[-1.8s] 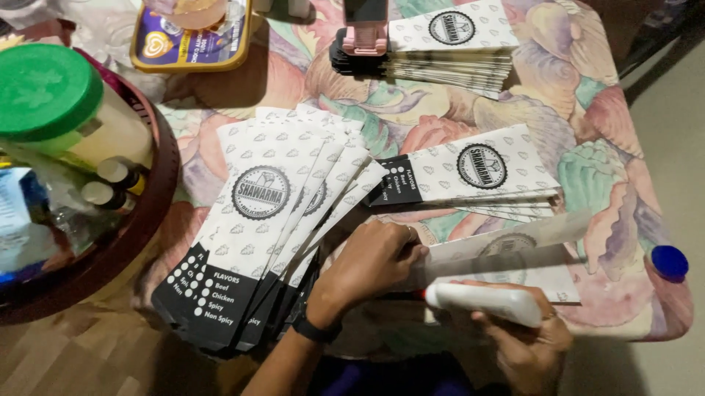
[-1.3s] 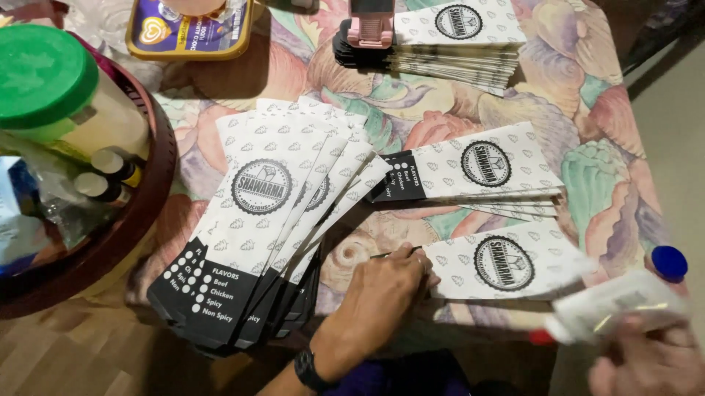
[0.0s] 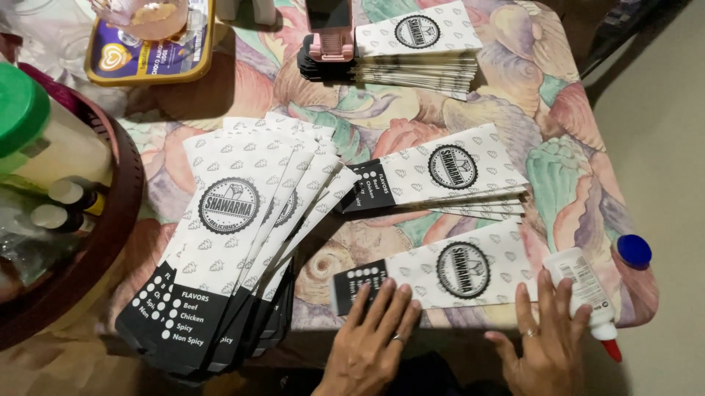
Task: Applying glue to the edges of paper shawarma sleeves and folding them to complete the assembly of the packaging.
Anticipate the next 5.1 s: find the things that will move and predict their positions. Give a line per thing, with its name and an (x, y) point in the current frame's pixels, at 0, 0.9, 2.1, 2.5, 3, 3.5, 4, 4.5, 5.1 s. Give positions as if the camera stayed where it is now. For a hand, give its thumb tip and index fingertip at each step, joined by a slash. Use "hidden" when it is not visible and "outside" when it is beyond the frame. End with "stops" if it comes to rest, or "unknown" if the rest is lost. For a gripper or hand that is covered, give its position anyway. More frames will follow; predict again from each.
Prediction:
white glue bottle with red nozzle: (582, 295) (582, 295) (582, 295) (582, 295) (582, 295) (639, 303) (551, 322) (634, 320) (515, 316)
black and white shawarma sleeve: (438, 273) (417, 285) (232, 248) (223, 240) (228, 249) stops
black and white shawarma sleeve: (432, 173) (432, 173) (432, 181) (431, 182) (438, 275) (440, 273) (450, 278) (454, 278) (457, 272)
left hand: (409, 333)/(418, 301) (402, 348)/(411, 312) (187, 267)/(170, 229) (277, 285)/(258, 242) (386, 300)/(398, 283) (391, 300)/(402, 287) (353, 290)/(381, 283) (369, 290)/(379, 277) (393, 272)/(379, 270)
right hand: (484, 336)/(519, 287) (476, 342)/(459, 291) (461, 232)/(451, 213) (452, 218)/(443, 190) (482, 315)/(477, 296) (625, 312)/(633, 309) (540, 330)/(574, 316) (627, 314)/(664, 323) (507, 325)/(528, 307)

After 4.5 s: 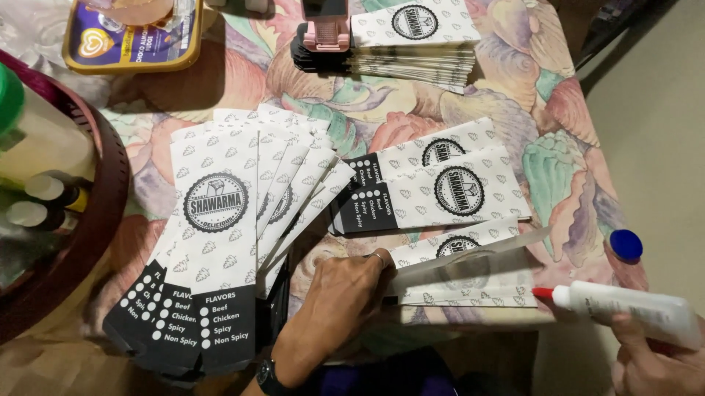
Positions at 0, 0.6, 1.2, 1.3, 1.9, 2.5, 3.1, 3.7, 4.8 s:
white glue bottle with red nozzle: (626, 309) (512, 308) (485, 328) (488, 330) (563, 341) (585, 267) (590, 278) (643, 308) (622, 319)
black and white shawarma sleeve: (452, 271) (455, 266) (440, 273) (438, 272) (436, 270) (434, 284) (234, 221) stops
black and white shawarma sleeve: (434, 195) (434, 195) (434, 195) (434, 195) (434, 195) (434, 195) (430, 288) (433, 287) (447, 277)
left hand: (367, 284)/(378, 271) (391, 265)/(377, 264) (394, 290)/(400, 269) (397, 298)/(404, 272) (398, 318)/(410, 290) (365, 324)/(383, 312) (187, 256)/(167, 243) (386, 309)/(397, 306) (365, 292)/(376, 286)
right hand: (619, 304)/(654, 312) (504, 317)/(525, 299) (497, 333)/(479, 303) (492, 342)/(473, 299) (585, 337)/(570, 293) (580, 273)/(618, 245) (511, 313)/(519, 299) (642, 311)/(610, 316) (592, 321)/(615, 365)

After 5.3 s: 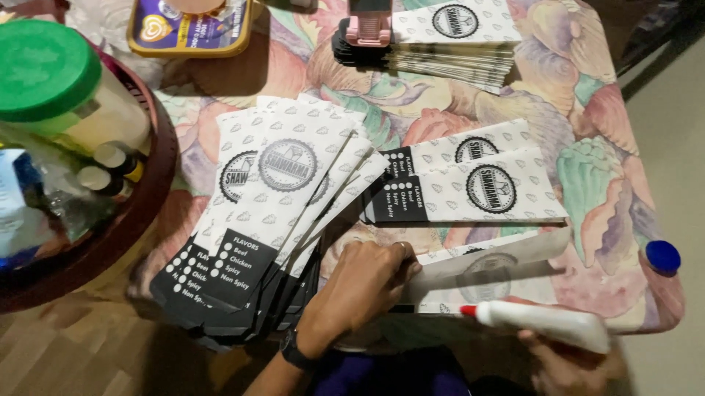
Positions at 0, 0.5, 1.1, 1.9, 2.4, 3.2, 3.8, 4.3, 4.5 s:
white glue bottle with red nozzle: (540, 322) (448, 337) (504, 351) (572, 317) (620, 293) (670, 337) (633, 332) (581, 323) (519, 319)
black and white shawarma sleeve: (471, 275) (469, 282) (457, 282) (330, 220) (271, 213) stops
black and white shawarma sleeve: (467, 192) (467, 192) (467, 192) (467, 192) (468, 237) (467, 272) (475, 273) (478, 270) (482, 271)
left hand: (415, 266)/(400, 271) (413, 276)/(409, 271) (400, 319)/(420, 300) (275, 261)/(260, 237) (244, 239)/(227, 228) (403, 297)/(423, 283) (392, 278)/(405, 281) (416, 266)/(401, 272) (423, 260)/(406, 270)
right hand: (524, 323)/(571, 331) (426, 351)/(438, 314) (492, 358)/(501, 304) (580, 246)/(587, 222) (508, 274)/(496, 258) (673, 344)/(671, 328) (681, 340)/(643, 345) (570, 320)/(607, 320) (500, 330)/(531, 312)

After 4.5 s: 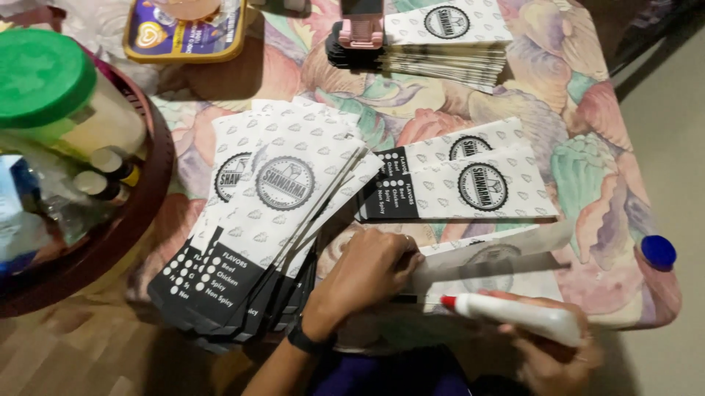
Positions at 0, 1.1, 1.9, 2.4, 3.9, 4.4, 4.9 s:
white glue bottle with red nozzle: (514, 315) (548, 343) (611, 293) (619, 280) (631, 294) (587, 308) (649, 302)
black and white shawarma sleeve: (477, 267) (452, 274) (437, 265) (346, 224) (245, 214) stops
black and white shawarma sleeve: (458, 189) (458, 189) (458, 189) (463, 185) (469, 258) (475, 263) (476, 260)
left hand: (418, 258)/(402, 268) (391, 318)/(433, 295) (408, 309)/(414, 282) (301, 260)/(285, 236) (412, 292)/(427, 277) (401, 274)/(416, 262) (399, 289)/(409, 261)
right hand: (497, 326)/(527, 308) (548, 347)/(550, 306) (610, 293)/(626, 281) (500, 225)/(499, 193) (618, 310)/(652, 287) (576, 317)/(613, 297) (642, 311)/(648, 340)

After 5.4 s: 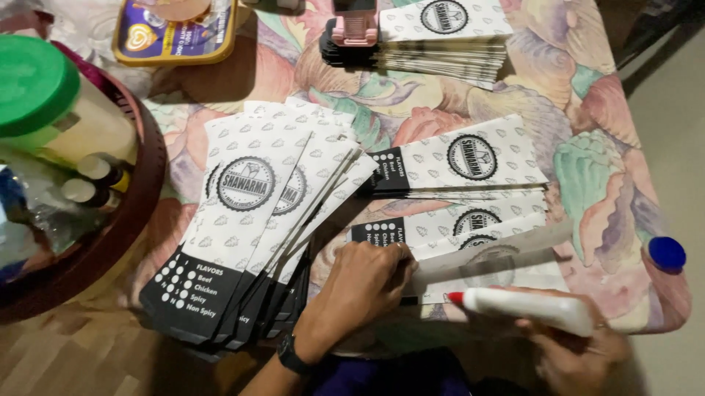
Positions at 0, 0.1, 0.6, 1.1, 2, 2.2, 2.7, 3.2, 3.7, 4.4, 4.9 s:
white glue bottle with red nozzle: (524, 308) (487, 312) (576, 302) (621, 286) (621, 286) (621, 286) (621, 286) (621, 286) (621, 286) (621, 286) (635, 310)
black and white shawarma sleeve: (474, 267) (473, 265) (465, 268) (465, 265) (463, 264) (462, 264) (448, 274) (448, 276) (453, 273) (274, 229) (265, 232)
black and white shawarma sleeve: (448, 227) (448, 227) (448, 227) (448, 227) (448, 227) (448, 227) (448, 227) (448, 227) (448, 227) (434, 266) (435, 266)
left hand: (409, 266)/(398, 269) (410, 264)/(395, 270) (416, 290)/(413, 283) (400, 302)/(408, 292) (393, 314)/(417, 297) (406, 311)/(417, 297) (407, 327)/(423, 293) (424, 308)/(411, 275) (401, 309)/(385, 263) (249, 237)/(217, 211) (408, 295)/(411, 285)
right hand: (520, 320)/(540, 302) (480, 325)/(489, 298) (571, 330)/(584, 293) (564, 303)/(561, 289) (475, 340)/(491, 292) (518, 326)/(549, 285) (476, 317)/(496, 275) (480, 291)/(506, 233) (503, 282)/(519, 233) (479, 329)/(480, 280) (617, 303)/(644, 285)

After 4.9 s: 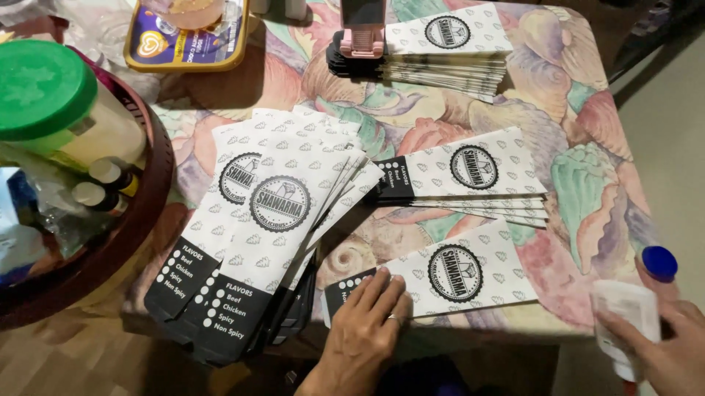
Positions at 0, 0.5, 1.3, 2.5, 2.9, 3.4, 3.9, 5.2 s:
white glue bottle with red nozzle: (626, 324) (630, 321) (644, 321) (624, 306) (610, 306) stops
black and white shawarma sleeve: (432, 279) (454, 273) (466, 277) (446, 278) (441, 280) (442, 277) (445, 277) (448, 274)
left hand: (404, 308)/(408, 298) (403, 299)/(424, 289) (395, 279)/(406, 277) (397, 318)/(425, 297) (407, 324)/(413, 308) (381, 316)/(384, 313) (384, 329)/(402, 309) (395, 310)/(374, 266)
right hand: (609, 317)/(635, 299) (614, 324)/(662, 305) (642, 316)/(679, 304) (644, 294)/(652, 298) (526, 307)/(533, 288) (496, 313)/(491, 294) (424, 353)/(435, 305) (482, 293)/(507, 235)

